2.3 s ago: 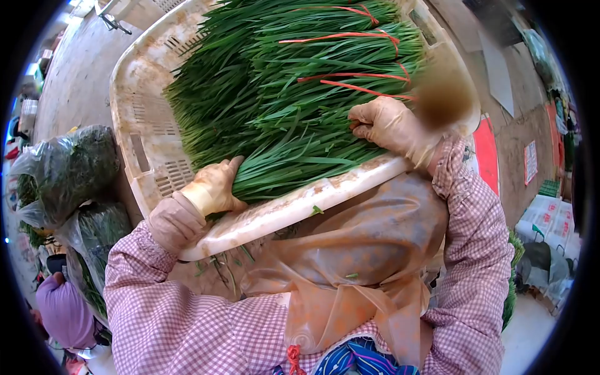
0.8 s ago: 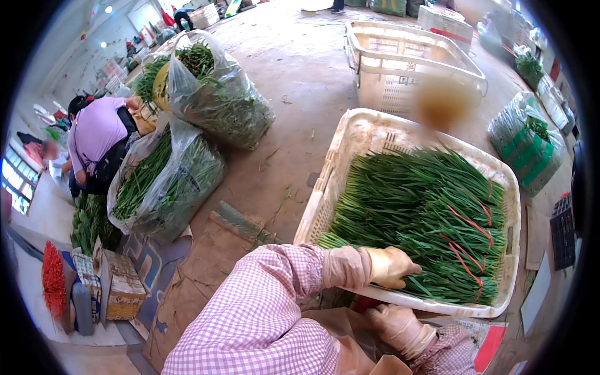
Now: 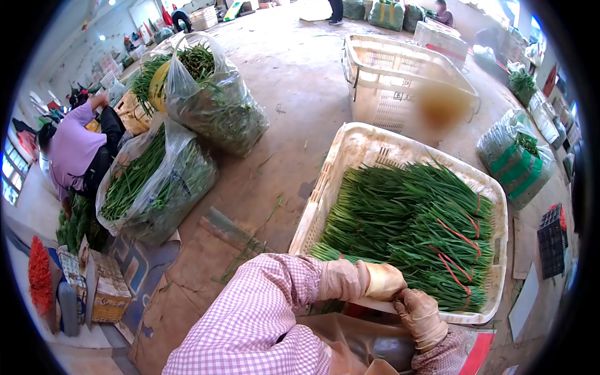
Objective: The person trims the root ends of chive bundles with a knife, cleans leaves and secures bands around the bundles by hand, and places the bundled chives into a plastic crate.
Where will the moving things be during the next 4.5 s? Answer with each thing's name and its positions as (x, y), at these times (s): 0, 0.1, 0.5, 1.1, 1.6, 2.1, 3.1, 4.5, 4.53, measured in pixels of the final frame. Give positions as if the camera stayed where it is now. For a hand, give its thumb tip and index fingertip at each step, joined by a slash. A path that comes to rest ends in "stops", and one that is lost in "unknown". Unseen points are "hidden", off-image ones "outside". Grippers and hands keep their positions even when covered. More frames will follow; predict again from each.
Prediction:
chive bundle with red band: (398, 275) (397, 273) (398, 275) (407, 266) (407, 266) hidden hidden hidden hidden
left hand: (394, 298)/(395, 292) (394, 298)/(394, 293) (395, 297)/(395, 293) (443, 317)/(452, 308) (448, 325)/(454, 321) (445, 312)/(453, 307) outside (406, 367)/(417, 353) (405, 367)/(419, 353)
right hand: (396, 303)/(401, 298) (396, 303)/(400, 298) (397, 302)/(400, 298) (457, 339)/(455, 337) (363, 354)/(360, 353) outside unknown

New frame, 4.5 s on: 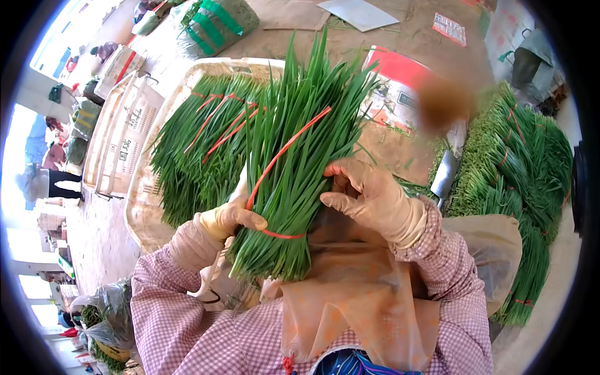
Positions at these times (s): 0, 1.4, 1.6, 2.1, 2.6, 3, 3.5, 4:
chive bundle with red band: (291, 172) (320, 159) (321, 163) (338, 156) (330, 155) (325, 159) (322, 149) (332, 153)
left hand: (260, 226)/(284, 188) (291, 157)/(294, 150) (289, 162)/(294, 155) (311, 166)/(311, 144) (300, 165)/(302, 145) (306, 179)/(298, 139) (304, 170)/(311, 147) (313, 172)/(301, 130)
right hand: (326, 196)/(331, 175) (333, 213)/(321, 202) (337, 220)/(328, 207) (318, 228)/(317, 206) (336, 222)/(326, 204) (389, 88)/(387, 81) (334, 90)/(338, 83) (416, 108)/(416, 84)

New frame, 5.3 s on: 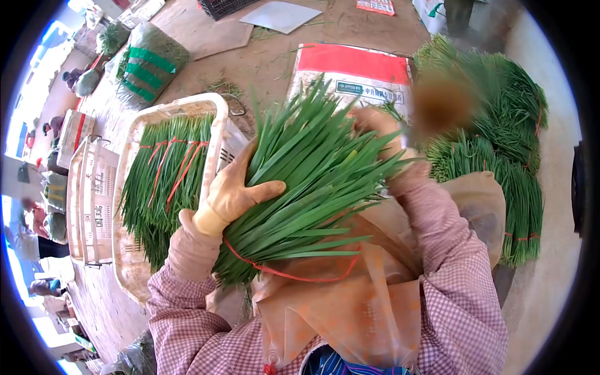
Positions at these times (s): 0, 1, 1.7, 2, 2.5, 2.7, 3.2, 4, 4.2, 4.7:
chive bundle with red band: (295, 187) (305, 192) (295, 190) (300, 189) (293, 192) (294, 192) (296, 197) (286, 191) (289, 195) (293, 200)
left hand: (284, 189)/(268, 135) (292, 192)/(269, 148) (287, 188)/(270, 153) (283, 190)/(273, 158) (281, 189)/(276, 171) (283, 189)/(280, 173) (288, 192)/(284, 177) (276, 186)/(287, 173) (274, 185)/(283, 175) (283, 184)/(289, 177)
right hand: (355, 111)/(348, 113) (372, 156)/(372, 152) (357, 162)/(357, 158) (408, 117)/(408, 110) (323, 216)/(326, 204) (330, 204)/(333, 199) (309, 170)/(314, 168) (305, 171)/(299, 164) (311, 158)/(307, 149) (298, 184)/(306, 176)

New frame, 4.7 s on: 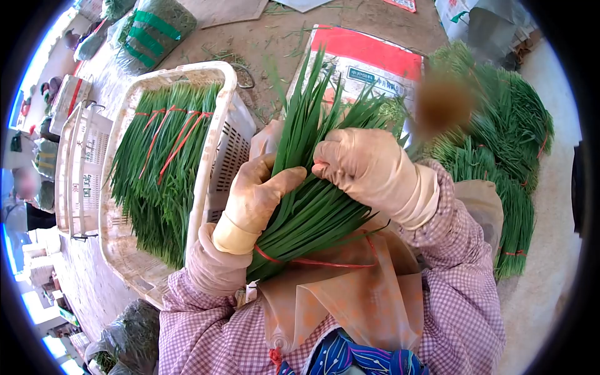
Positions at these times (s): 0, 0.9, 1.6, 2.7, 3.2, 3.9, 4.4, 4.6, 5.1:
chive bundle with red band: (307, 187) (309, 185) (315, 182) (317, 183) (303, 186) (295, 189) (300, 182) (309, 178) (312, 180)
left hand: (299, 170)/(304, 162) (297, 175)/(296, 152) (297, 169)/(296, 151) (316, 202)/(303, 139) (285, 173)/(274, 134) (288, 174)/(283, 140) (291, 178)/(280, 140) (291, 180)/(279, 144) (296, 180)/(284, 143)
right hand: (315, 172)/(325, 163) (334, 146)/(335, 143) (450, 89)/(447, 75) (334, 238)/(336, 214) (321, 245)/(327, 216) (325, 185)/(325, 170) (343, 167)/(342, 172) (418, 120)/(420, 108) (350, 138)/(353, 139)

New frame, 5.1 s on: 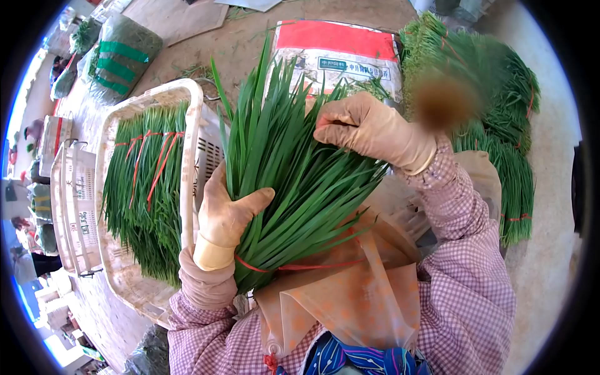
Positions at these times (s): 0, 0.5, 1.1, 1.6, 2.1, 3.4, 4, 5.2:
chive bundle with red band: (286, 186) (300, 184) (273, 189) (266, 193) (265, 193) (264, 184) (263, 193) (274, 188)
left hand: (268, 190)/(252, 152) (301, 218)/(242, 119) (261, 183)/(238, 146) (259, 194)/(232, 159) (252, 191)/(231, 162) (257, 196)/(230, 161) (255, 196)/(227, 161) (269, 206)/(236, 165)
right hand: (318, 135)/(323, 135) (420, 124)/(423, 100) (301, 254)/(307, 212) (305, 228)/(307, 223) (286, 198)/(293, 173) (284, 186)/(277, 180) (284, 183)/(280, 158) (255, 122)/(256, 108)

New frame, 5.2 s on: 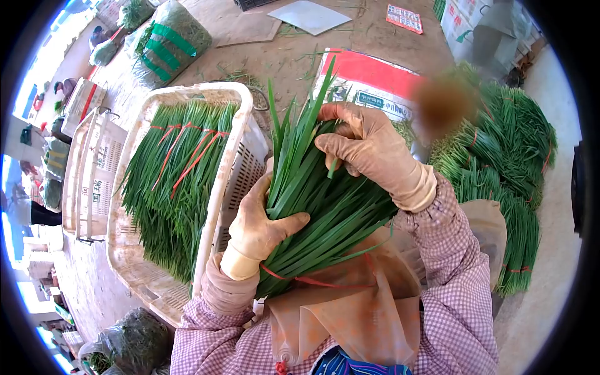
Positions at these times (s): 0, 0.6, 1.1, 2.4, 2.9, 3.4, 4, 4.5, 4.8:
chive bundle with red band: (314, 202) (320, 200) (305, 198) (341, 212) (286, 239) (261, 292) (248, 298) (242, 296) (263, 295)
left hand: (304, 217)/(278, 175) (308, 216)/(282, 171) (294, 206)/(282, 174) (340, 181)/(323, 148) (294, 276)/(243, 168) (272, 323)/(222, 281) (258, 312)/(222, 287) (256, 321)/(221, 283) (265, 316)/(240, 279)
right hand: (317, 139)/(315, 127) (379, 109)/(381, 111) (330, 262)/(327, 217) (457, 150)/(452, 140) (330, 239)/(319, 185) (288, 236)/(220, 172) (300, 294)/(257, 282) (294, 289)/(245, 276) (308, 287)/(267, 271)

